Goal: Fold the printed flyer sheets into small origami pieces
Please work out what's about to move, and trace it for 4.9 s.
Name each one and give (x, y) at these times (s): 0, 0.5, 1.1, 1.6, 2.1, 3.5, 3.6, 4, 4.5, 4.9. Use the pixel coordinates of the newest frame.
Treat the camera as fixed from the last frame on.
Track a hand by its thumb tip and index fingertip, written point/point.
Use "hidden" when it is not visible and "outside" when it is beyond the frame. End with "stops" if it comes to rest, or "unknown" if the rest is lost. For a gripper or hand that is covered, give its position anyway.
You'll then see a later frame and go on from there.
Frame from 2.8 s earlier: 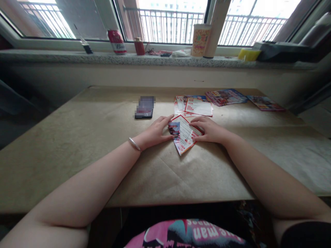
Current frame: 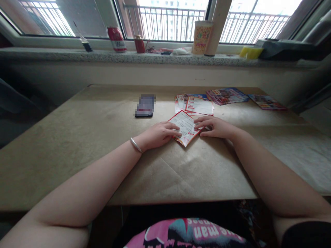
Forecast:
folded printed flyer sheet: (184, 128) (184, 127) (182, 126) (182, 126) (183, 126) (182, 128) (182, 128) (179, 127) stops
left hand: (174, 135)/(183, 137) (181, 137)/(178, 137) (182, 143)/(187, 134) (182, 142)/(186, 131) (181, 141)/(185, 132) (183, 146)/(186, 126) (183, 150)/(186, 123) (183, 147)/(187, 134) (183, 147)/(186, 135) (182, 147)/(184, 135)
right hand: (199, 135)/(193, 130) (197, 130)/(193, 131) (192, 129)/(192, 130) (193, 124)/(194, 122) (196, 121)/(197, 122) (190, 124)/(195, 127) (189, 126)/(195, 128) (189, 125)/(191, 120) (187, 126)/(188, 126) (187, 125)/(189, 118)

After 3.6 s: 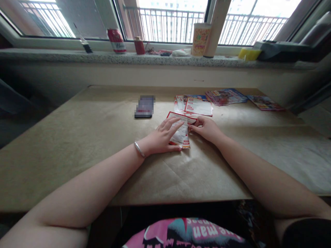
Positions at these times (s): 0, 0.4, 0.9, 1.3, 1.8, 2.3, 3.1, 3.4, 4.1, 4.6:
folded printed flyer sheet: (180, 129) (178, 128) (176, 127) (177, 127) (179, 128) (180, 128) (178, 128) (177, 126) (173, 127) (173, 123)
left hand: (182, 151)/(185, 124) (182, 148)/(186, 135) (181, 147)/(185, 136) (181, 147)/(183, 136) (180, 147)/(181, 133) (178, 141)/(184, 119) (179, 145)/(183, 114) (175, 138)/(181, 113) (178, 132)/(178, 112) (177, 127)/(172, 123)
right hand: (188, 127)/(194, 128) (188, 126)/(189, 121) (186, 127)/(187, 126) (186, 125)/(188, 119) (185, 127)/(187, 126) (187, 131)/(184, 127) (185, 128)/(186, 129) (185, 127)/(184, 128) (183, 128)/(179, 127) (180, 129)/(179, 126)

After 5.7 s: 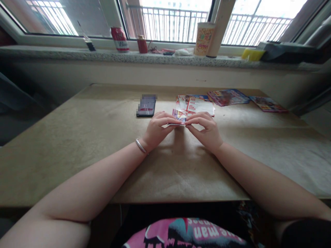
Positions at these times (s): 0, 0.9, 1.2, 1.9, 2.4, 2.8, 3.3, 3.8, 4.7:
left hand: (179, 125)/(180, 123) (180, 126)/(179, 126) (181, 127)/(181, 128) (182, 127)/(180, 129) (178, 123)/(176, 123) (176, 122)/(173, 123) (174, 121)/(173, 122) (175, 122)/(175, 120) (180, 129)/(179, 123)
right hand: (187, 125)/(186, 125) (187, 125)/(187, 127) (185, 128)/(185, 130) (186, 129)/(184, 130) (191, 124)/(190, 126) (193, 123)/(192, 124) (194, 122)/(194, 123) (193, 123)/(193, 124) (190, 125)/(189, 126)

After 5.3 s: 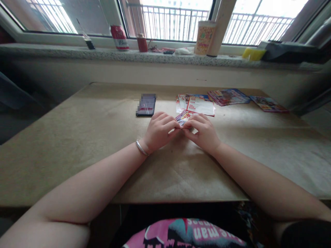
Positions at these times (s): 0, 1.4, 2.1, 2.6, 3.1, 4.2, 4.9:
left hand: (181, 128)/(179, 129) (180, 127)/(176, 129) (180, 127)/(176, 129) (178, 127)/(179, 126) (170, 122)/(174, 124) (181, 147)/(183, 135) (181, 142)/(183, 137)
right hand: (185, 128)/(184, 130) (188, 127)/(187, 128) (188, 128)/(187, 129) (191, 126)/(189, 128) (193, 120)/(196, 110) (194, 134)/(191, 132) (188, 130)/(188, 131)

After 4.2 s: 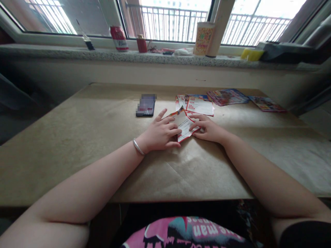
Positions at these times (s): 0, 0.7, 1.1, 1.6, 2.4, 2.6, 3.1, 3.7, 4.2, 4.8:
left hand: (181, 146)/(182, 134) (181, 142)/(182, 136) (180, 138)/(183, 136) (178, 134)/(181, 131) (181, 133)/(184, 132) (180, 133)/(183, 132) (182, 134)/(185, 134) (180, 133)/(182, 132) (182, 136)/(182, 133) (186, 143)/(185, 137)
right hand: (193, 134)/(190, 132) (188, 130)/(188, 130) (189, 124)/(192, 125) (190, 122)/(194, 122) (192, 120)/(198, 124) (194, 118)/(194, 124) (193, 119)/(197, 124) (190, 125)/(193, 124) (189, 124)/(192, 122) (187, 125)/(189, 123)

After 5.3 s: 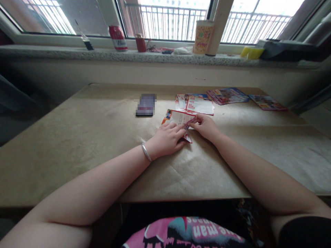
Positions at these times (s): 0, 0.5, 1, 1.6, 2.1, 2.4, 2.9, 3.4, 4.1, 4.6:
left hand: (186, 143)/(186, 134) (184, 141)/(182, 136) (184, 142)/(186, 115) (182, 135)/(183, 118) (183, 129)/(179, 124) (182, 126)/(177, 125) (182, 128)/(180, 115) (183, 126)/(180, 121) stops

